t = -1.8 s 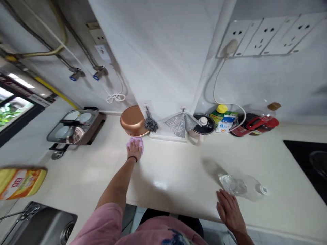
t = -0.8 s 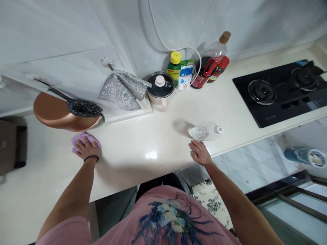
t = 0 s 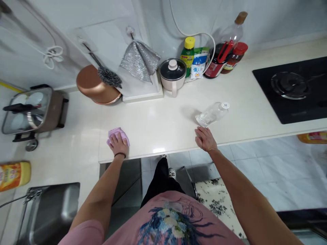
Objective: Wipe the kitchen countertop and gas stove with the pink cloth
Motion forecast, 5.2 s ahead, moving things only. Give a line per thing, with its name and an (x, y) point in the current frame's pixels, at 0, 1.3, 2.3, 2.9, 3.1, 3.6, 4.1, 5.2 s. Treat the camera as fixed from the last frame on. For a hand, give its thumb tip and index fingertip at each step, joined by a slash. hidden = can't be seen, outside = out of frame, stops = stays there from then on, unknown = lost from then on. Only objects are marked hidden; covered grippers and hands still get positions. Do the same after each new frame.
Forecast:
pink cloth: (118, 137) (135, 117) (149, 140) (155, 120) (156, 112) (157, 108) (164, 134) (145, 108)
left hand: (124, 138)/(118, 134) (140, 120)/(138, 113) (157, 147)/(154, 136) (161, 126)/(159, 117) (162, 116)/(159, 108) (164, 112)/(161, 105) (171, 142)/(169, 132) (152, 112)/(149, 105)

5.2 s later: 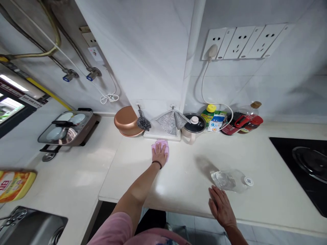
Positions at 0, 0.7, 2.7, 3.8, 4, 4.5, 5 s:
pink cloth: (160, 148) (139, 184) (130, 153) (104, 179) (106, 184) (143, 185) (159, 172)
left hand: (166, 154)/(164, 145) (143, 194)/(144, 181) (135, 157)/(134, 149) (112, 180)/(109, 172) (113, 185)/(109, 178) (150, 195)/(148, 181) (166, 184)/(165, 171)

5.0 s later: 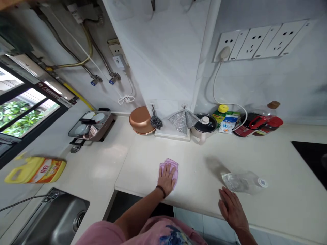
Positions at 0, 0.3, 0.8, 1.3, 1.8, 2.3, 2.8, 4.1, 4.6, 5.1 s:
pink cloth: (169, 169) (172, 149) (193, 148) (197, 151) (202, 189) (144, 177) (154, 174) (124, 161) (108, 181) (134, 169)
left hand: (175, 181)/(175, 168) (179, 156)/(177, 147) (199, 156)/(198, 146) (205, 161)/(203, 151) (206, 209)/(211, 194) (149, 183)/(149, 173) (160, 180)/(157, 170) (130, 162)/(126, 157) (114, 176)/(108, 175) (141, 172)/(137, 165)

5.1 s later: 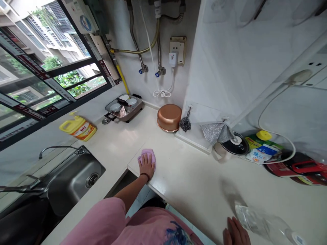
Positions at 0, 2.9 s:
pink cloth: (147, 159) (115, 156)
clear plastic bottle with white cap: (267, 225) (163, 172)
left hand: (153, 163)/(150, 155) (123, 157)/(120, 152)
right hand: (226, 234)/(229, 219) (164, 167)/(169, 164)

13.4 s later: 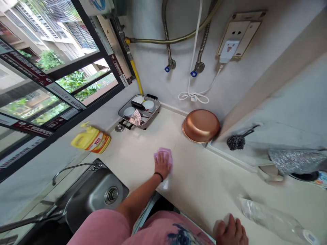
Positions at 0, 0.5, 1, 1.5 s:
pink cloth: (163, 159) (195, 180) (195, 153) (214, 170)
left hand: (170, 166)/(167, 156) (199, 194)/(201, 181) (200, 162)/(198, 152) (219, 184)/(221, 173)

